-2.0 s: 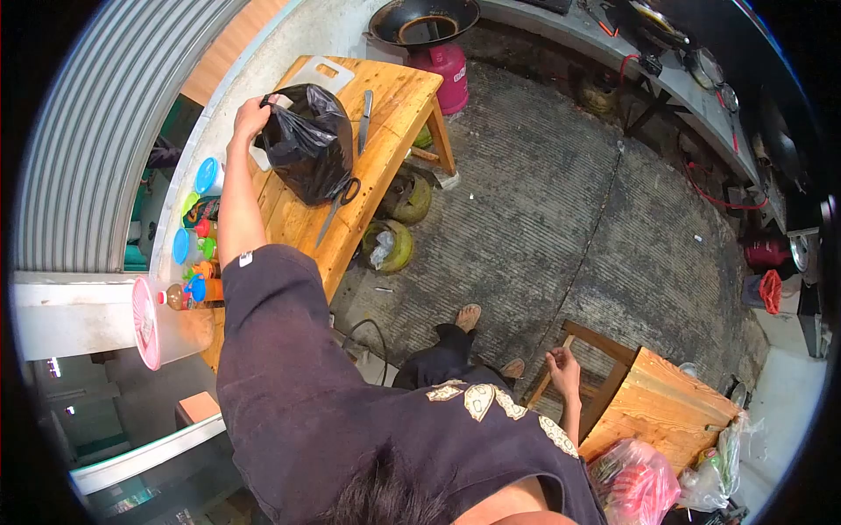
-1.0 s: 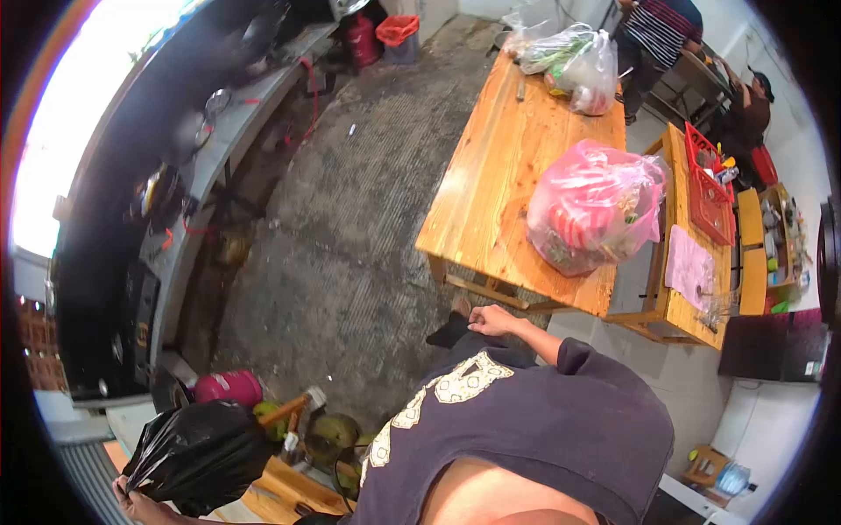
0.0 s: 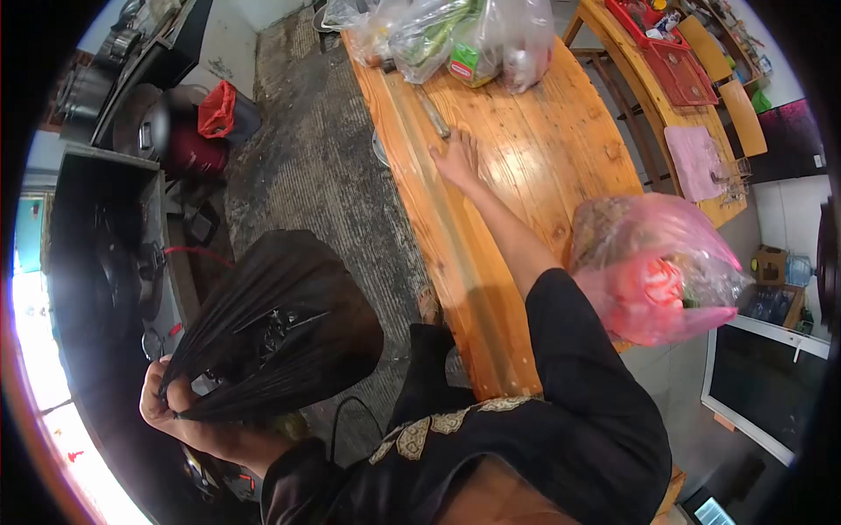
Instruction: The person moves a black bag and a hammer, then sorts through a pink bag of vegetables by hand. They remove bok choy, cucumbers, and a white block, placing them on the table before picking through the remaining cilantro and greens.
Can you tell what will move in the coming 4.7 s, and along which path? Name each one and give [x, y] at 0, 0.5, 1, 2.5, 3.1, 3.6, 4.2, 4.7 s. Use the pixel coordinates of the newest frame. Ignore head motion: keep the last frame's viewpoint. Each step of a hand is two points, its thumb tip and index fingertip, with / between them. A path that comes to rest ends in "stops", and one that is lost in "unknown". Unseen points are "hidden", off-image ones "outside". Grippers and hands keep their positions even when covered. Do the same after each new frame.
black plastic bag: [282, 328] [235, 206] [277, 183] [440, 80] [435, 92] stops
hammer with wooden handle: [428, 109] [428, 109] [457, 147] [483, 151] [505, 188] [496, 348] [595, 485] outside
left hand: [172, 368]/[178, 396] [168, 236]/[168, 250] [222, 129]/[225, 127] [440, 24]/[411, 22] [391, 155]/[397, 165] [451, 251]/[448, 262] [562, 342]/[545, 333] [563, 354]/[549, 346]
right hand: [432, 148]/[451, 127] [422, 113]/[429, 100] [463, 175]/[471, 180] [463, 144]/[462, 147] [486, 195]/[485, 194] [508, 387]/[502, 381] [591, 504]/[596, 502] outside

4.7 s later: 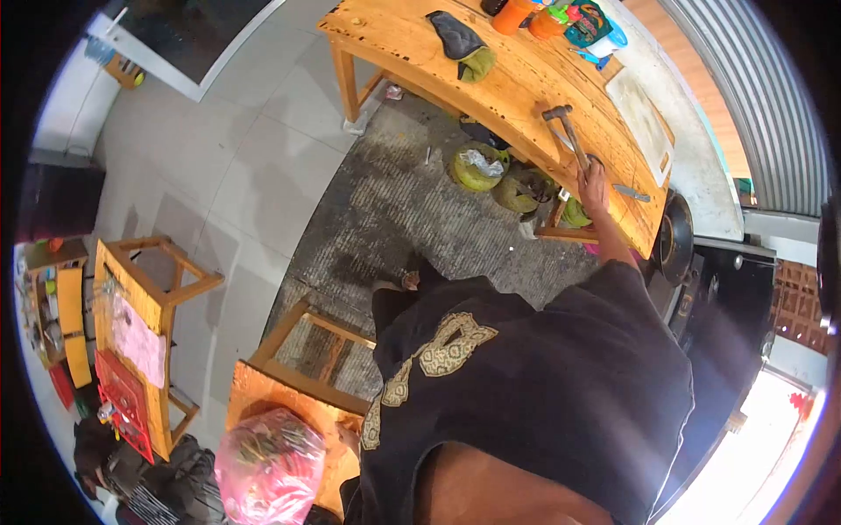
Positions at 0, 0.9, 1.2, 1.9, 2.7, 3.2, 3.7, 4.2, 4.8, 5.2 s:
hammer with wooden handle: [573, 139] [564, 103] [543, 79] [544, 74] [544, 74] hidden hidden hidden hidden hidden
small kitchen knife: [631, 192] [631, 192] [631, 192] [631, 192] [576, 99] hidden hidden hidden hidden hidden
pink plastic bag of vegetables: [269, 466] [269, 466] [269, 466] [269, 466] [269, 466] [269, 466] [269, 466] [266, 477] [265, 489] [263, 480]
clear bag of beige food: hidden hidden hidden hidden hidden hidden [239, 506] [235, 514] outside outside
left hand: [342, 413]/[347, 419] [322, 203]/[317, 202] [385, 224]/[376, 224] [399, 192]/[395, 198] [411, 167]/[404, 183] [369, 101]/[340, 88] [226, 443]/[232, 448] [253, 513]/[260, 516] [262, 521]/outside [267, 497]/[290, 513]
right hand: [579, 170]/[588, 163] [574, 120]/[582, 128] [553, 90]/[559, 96] [587, 98]/[592, 91] [572, 110]/[577, 113] [360, 100]/[339, 119] [199, 361]/[211, 382] [222, 502]/[224, 500] outside outside

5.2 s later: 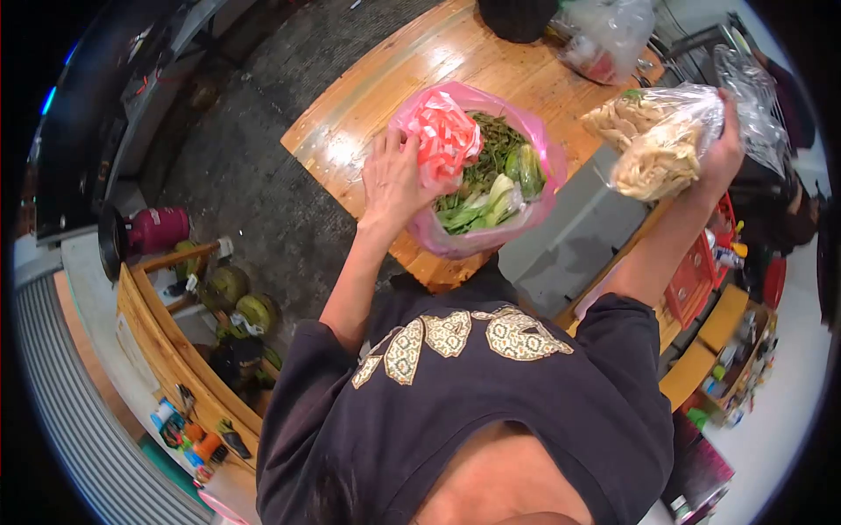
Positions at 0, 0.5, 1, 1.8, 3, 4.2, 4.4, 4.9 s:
pink plastic bag of vegetables: [476, 171] [471, 176] [471, 176] [471, 176] [480, 177] [485, 181] [481, 180] [468, 187]
clear bag of beige food: [661, 142] [535, 63] [542, 52] stops
red and white striped bag: [442, 138] [429, 134] [483, 65] [466, 64] [489, 68] stops
bok choy bunch: [484, 206] [484, 206] [484, 206] [484, 206] [477, 214] [458, 170] [462, 182] [464, 229]
left hand: [444, 180]/[420, 137] [417, 138]/[418, 122] outside [459, 34]/[439, 35] [456, 245]/[441, 190] [452, 245]/[436, 209] [513, 239]/[498, 235] [502, 272]/[489, 264]
right hand: [727, 103]/[713, 87] [543, 54]/[547, 62] [532, 1]/outside [492, 27]/[493, 35] [510, 225]/[493, 204] [476, 172]/[456, 162] [483, 193]/[465, 184] [495, 215]/[486, 204]

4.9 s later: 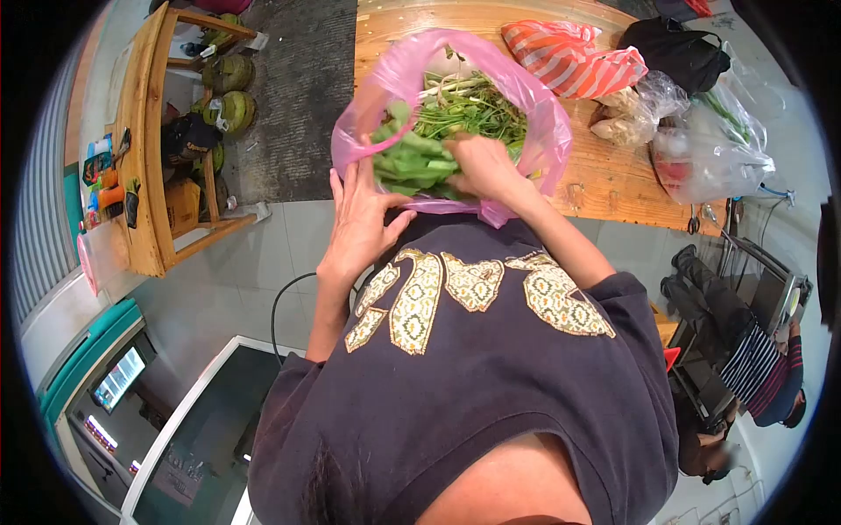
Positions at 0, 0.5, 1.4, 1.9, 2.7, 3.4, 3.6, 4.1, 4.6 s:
pink plastic bag of vegetables: [452, 126] [449, 130] [462, 124] [462, 124] [457, 127] [462, 131] [458, 130] [457, 126] [469, 127]
bok choy bunch: [420, 160] [419, 140] [637, 131] [625, 148] [597, 146] [577, 161] stops
long yellow leaf: hidden hidden hidden hidden [402, 113] [380, 150] [390, 162] [657, 106] [642, 14]
left hand: [411, 219]/[407, 202] [399, 200]/[395, 189] [461, 162]/[469, 153] [474, 141]/[472, 105] [385, 123]/[398, 72] [350, 129]/[357, 81] [350, 138]/[346, 75] [368, 132]/[347, 63] [378, 132]/[359, 64]
right hand: [459, 175]/[459, 158] [469, 158]/[468, 126] [655, 134]/[624, 111] [617, 151]/[585, 140] [583, 179]/[593, 162] [415, 133]/[407, 122] [396, 146]/[383, 136] [680, 97]/[657, 75] outside

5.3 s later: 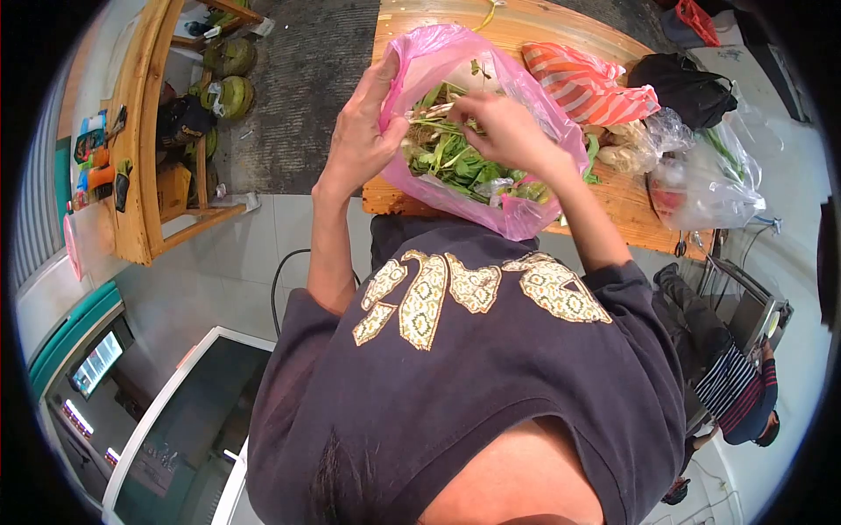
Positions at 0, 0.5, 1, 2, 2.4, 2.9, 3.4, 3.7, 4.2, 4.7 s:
pink plastic bag of vegetables: [481, 131] [482, 136] [478, 140] [472, 134] [467, 135] [486, 170] stops
cilantro sprigs with roots: hidden hidden [454, 110] [569, 135] [614, 180] [471, 79] [408, 125] [370, 121] [355, 150] [377, 142]
left hand: [398, 116]/[398, 46] [400, 132]/[401, 64] [397, 129]/[391, 63] [465, 131]/[476, 118] [426, 115]/[429, 101] [490, 96]/[501, 63] [419, 128]/[446, 119] [380, 115]/[395, 87] [349, 141]/[380, 107] [369, 112]/[381, 89]
right hand: [462, 133]/[455, 123] [467, 117]/[469, 115] [463, 118]/[464, 106] [645, 130]/[587, 121] [757, 246]/[670, 191] [475, 36]/[436, 45] [448, 68]/[426, 10] [439, 124]/[438, 116] [445, 176]/[443, 170] [525, 136]/[521, 124]

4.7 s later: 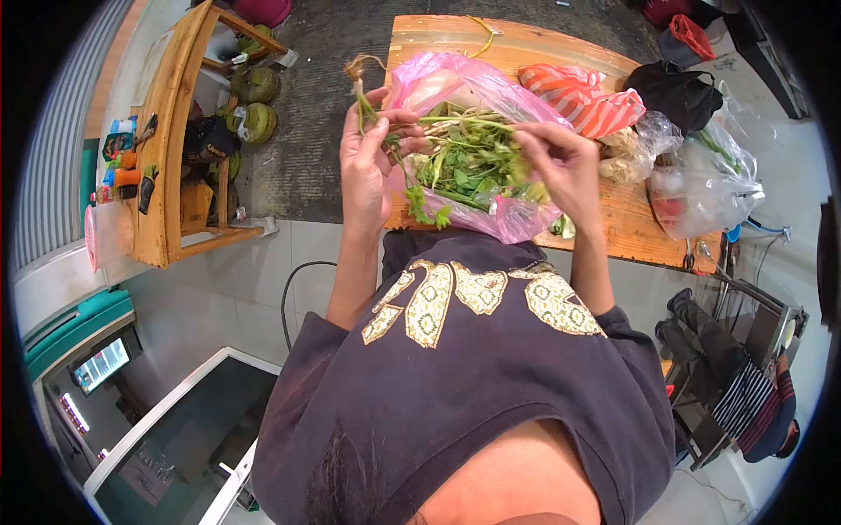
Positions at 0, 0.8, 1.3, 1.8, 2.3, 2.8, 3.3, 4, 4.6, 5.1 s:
cilantro sprigs with roots: [388, 142] [315, 210] [411, 169] [431, 146] [369, 161] [384, 137] [379, 141] [392, 137] [395, 133] [411, 139]
large bunch of greens with roots: [476, 142] [476, 142] [476, 142] [476, 142] [476, 142] [476, 144] [473, 151] [500, 113] [494, 108] [464, 100]
left hand: [381, 114]/[392, 97] [256, 138]/[273, 160] [433, 148]/[433, 151] [448, 111]/[472, 117] [361, 114]/[376, 127] [405, 121]/[414, 114] [400, 132]/[408, 126] [414, 129]/[420, 121] [418, 130]/[414, 122] [474, 133]/[462, 102]
right hand: [520, 137]/[517, 128] [479, 141]/[477, 131] [499, 121]/[496, 111] [538, 120]/[526, 111] [484, 112]/[481, 105] [454, 127]/[446, 118] [492, 174]/[472, 152] [506, 75]/[508, 61] [552, 1]/[530, 13] [508, 36]/[505, 33]

